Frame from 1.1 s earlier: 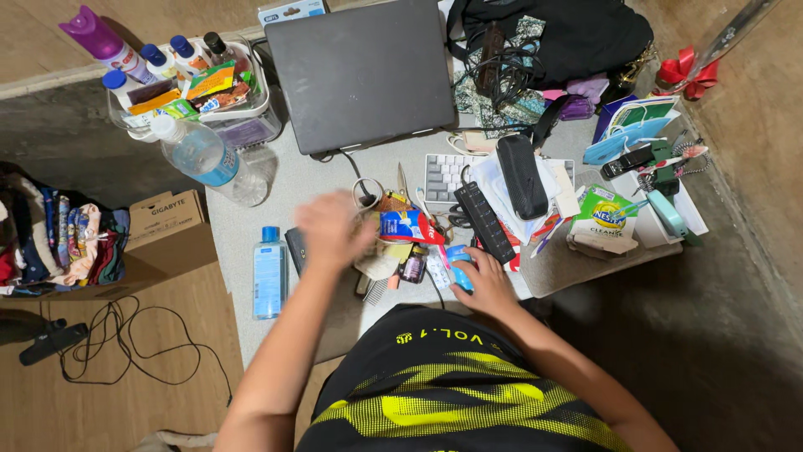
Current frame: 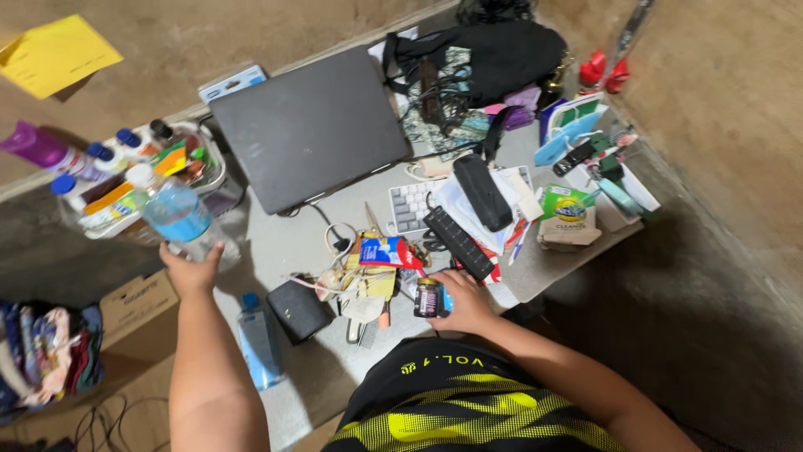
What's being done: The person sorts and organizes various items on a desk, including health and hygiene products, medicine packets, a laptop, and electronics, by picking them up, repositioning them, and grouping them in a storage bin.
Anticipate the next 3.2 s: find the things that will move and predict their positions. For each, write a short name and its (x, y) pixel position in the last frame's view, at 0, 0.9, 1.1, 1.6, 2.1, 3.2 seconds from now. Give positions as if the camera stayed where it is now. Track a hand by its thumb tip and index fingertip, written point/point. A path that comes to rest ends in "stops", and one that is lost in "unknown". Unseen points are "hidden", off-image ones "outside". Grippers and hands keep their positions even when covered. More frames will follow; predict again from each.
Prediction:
clear water bottle with blue label: (179, 216) (380, 166) (367, 164) (379, 159) stops
small dark medicine bottle: (428, 299) (460, 292) (454, 297) (360, 267) (235, 243) (223, 202)
left hand: (222, 245)/(161, 243) (386, 198)/(355, 171) (386, 198)/(354, 178) (359, 270)/(354, 249) (254, 247)/(234, 234) (261, 291)/(225, 271)
right hand: (431, 321)/(431, 277) (461, 315)/(470, 274) (456, 319)/(462, 277) (371, 289)/(362, 245) (311, 286)/(298, 254) (305, 320)/(281, 292)

